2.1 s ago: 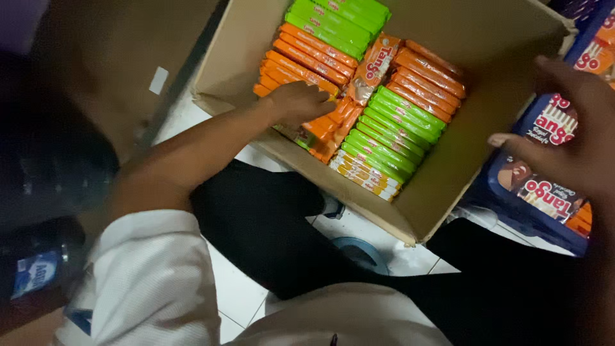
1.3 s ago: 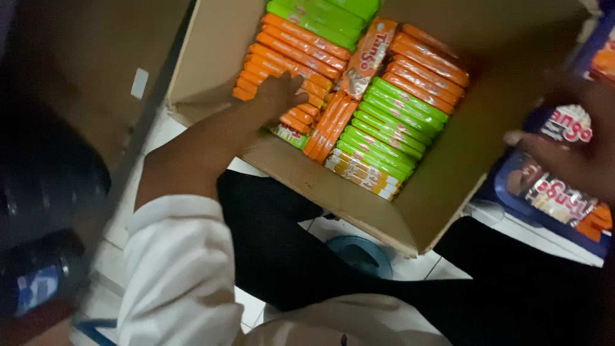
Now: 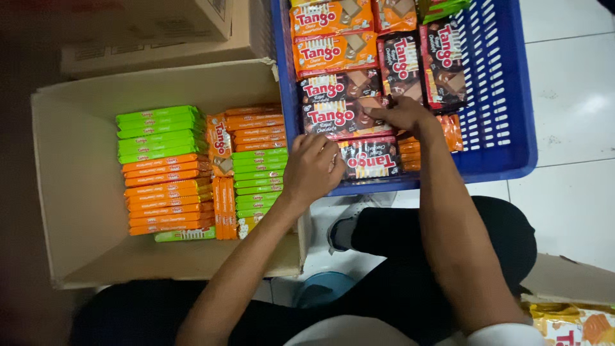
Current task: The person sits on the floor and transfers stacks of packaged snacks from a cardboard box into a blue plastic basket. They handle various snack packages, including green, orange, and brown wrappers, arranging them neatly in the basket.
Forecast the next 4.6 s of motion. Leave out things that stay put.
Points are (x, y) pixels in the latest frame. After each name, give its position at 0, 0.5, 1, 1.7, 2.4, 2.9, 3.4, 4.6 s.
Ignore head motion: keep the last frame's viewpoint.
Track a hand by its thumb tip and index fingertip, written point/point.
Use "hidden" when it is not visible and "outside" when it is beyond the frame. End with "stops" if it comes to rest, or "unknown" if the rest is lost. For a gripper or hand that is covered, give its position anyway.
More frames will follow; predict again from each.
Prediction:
stack of dark brown Tango wafer packs: (343, 117) (342, 109) (361, 85) (219, 216) (227, 240) (207, 239) (226, 236) (192, 236)
left hand: (336, 157)/(334, 156) (338, 156)/(332, 156) (329, 150)/(323, 146) (212, 235)/(202, 198) (213, 250)/(225, 222) (189, 260)/(193, 209) (183, 223)/(205, 198) (85, 189)/(94, 203)
right hand: (364, 113)/(383, 111) (365, 100)/(381, 89) (360, 107)/(367, 38) (256, 256)/(205, 168) (243, 190)/(225, 162) (236, 246)/(220, 223) (257, 240)/(243, 215) (215, 240)/(224, 220)

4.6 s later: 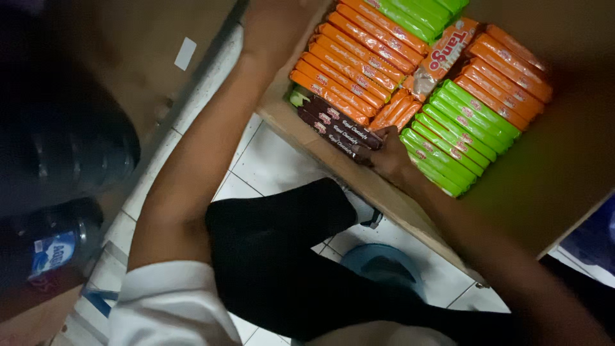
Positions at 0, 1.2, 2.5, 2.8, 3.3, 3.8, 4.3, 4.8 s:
stack of dark brown Tango wafer packs: (338, 128) (314, 115) stops
stack of dark brown Tango wafer packs: outside outside outside outside outside outside (541, 90) (524, 108)
left hand: outside/(306, 14) (269, 37)/(260, 9) outside outside outside outside (523, 108)/(511, 55) (524, 111)/(511, 101)
right hand: (356, 149)/(376, 138) (358, 143)/(368, 129) outside outside outside outside outside outside

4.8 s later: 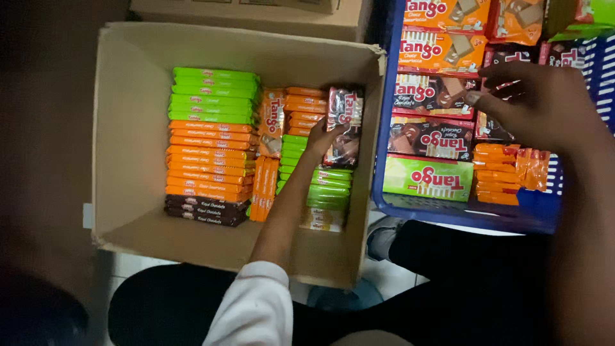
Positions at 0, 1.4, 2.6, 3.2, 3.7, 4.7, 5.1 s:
stack of green Tango wafer packs: (579, 17) (579, 17) outside (589, 24) (299, 97) (313, 123) (306, 118)
left hand: (347, 126)/(341, 120) (425, 164)/(432, 152) (427, 156)/(430, 157) (456, 146)/(454, 131) (281, 106)/(267, 78) (312, 126)/(291, 102) (313, 99)/(312, 78)
right hand: (472, 97)/(484, 79) (535, 115)/(555, 119) (558, 11)/outside (563, 63)/outside (309, 208)/(321, 173) (333, 176)/(338, 151) (337, 163)/(342, 146)

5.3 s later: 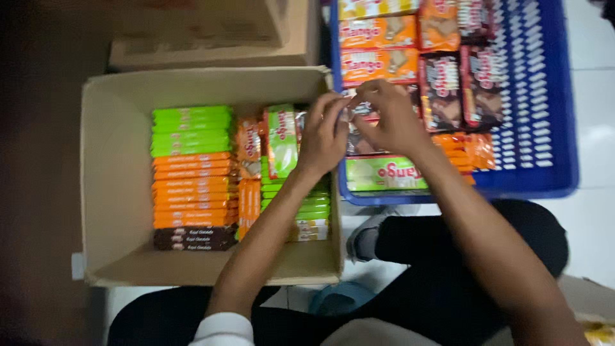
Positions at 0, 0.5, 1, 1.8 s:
left hand: (344, 118)/(351, 100) (372, 151)/(376, 141) (371, 149)/(374, 140) (370, 147)/(371, 139)
right hand: (352, 119)/(351, 107) (421, 163)/(422, 156) (412, 168)/(429, 166) (411, 158)/(423, 155)

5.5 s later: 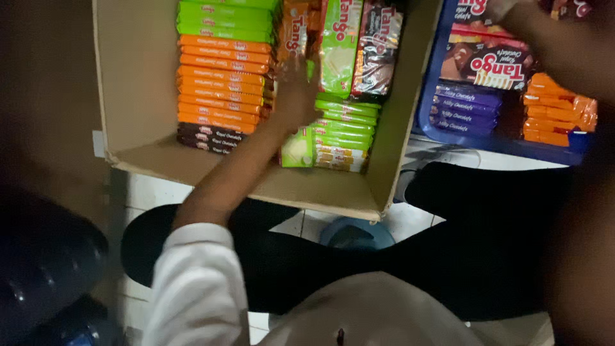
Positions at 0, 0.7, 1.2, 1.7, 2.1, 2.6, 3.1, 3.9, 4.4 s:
stack of green Tango wafer packs: (298, 135) (301, 117) (301, 117) (300, 143) (300, 153) (295, 151) (293, 148) stops
left hand: (323, 114)/(317, 58) (362, 111)/(378, 59) (360, 103)/(380, 56) (319, 117)/(304, 88) (326, 101)/(314, 87) (320, 119)/(312, 98) (317, 125)/(309, 103) (316, 125)/(313, 104) (319, 125)/(313, 99)
right hand: outside/(519, 24) (427, 76)/(445, 32) (409, 101)/(421, 57) (404, 106)/(406, 63) (374, 115)/(376, 109) (341, 120)/(344, 119) (339, 115)/(341, 111) (335, 108)/(331, 106) (334, 110)/(329, 103)

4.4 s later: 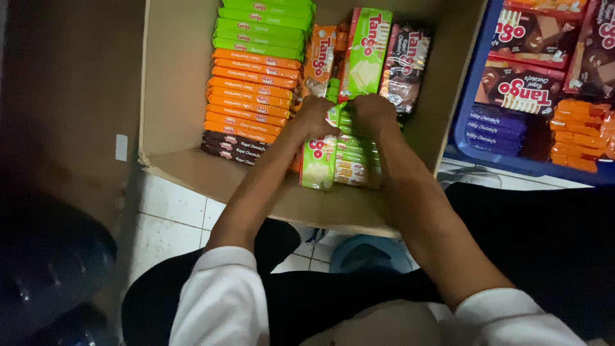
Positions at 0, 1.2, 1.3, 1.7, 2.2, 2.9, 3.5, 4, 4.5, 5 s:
stack of dark brown Tango wafer packs: (406, 70) (406, 70) (406, 70) (406, 70) (396, 53) (384, 80) (399, 64) (405, 62) (411, 61) (415, 61)
stack of green Tango wafer packs: (366, 55) (366, 55) (366, 55) (366, 55) (366, 55) (366, 55) (366, 55) (366, 55) (366, 55) (376, 41)
stack of green Tango wafer packs: (320, 150) (341, 149) (347, 152) (346, 151) (361, 153) (379, 149) (387, 152) stops
left hand: (340, 134)/(336, 109) (363, 153)/(333, 103) (367, 155)/(337, 104) (362, 159)/(339, 107) (372, 163)/(371, 132) (382, 148)/(359, 128) (366, 122)/(371, 105) (367, 96)/(390, 64) (382, 104)/(392, 66) (364, 78)/(330, 36)
right hand: (357, 120)/(351, 113) (397, 80)/(403, 61) (408, 94)/(416, 78) (377, 113)/(381, 114) (363, 100)/(361, 99) (394, 57)/(389, 49) (420, 82)/(429, 64) (422, 81)/(423, 67) (417, 83)/(416, 68) (421, 86)/(422, 69)

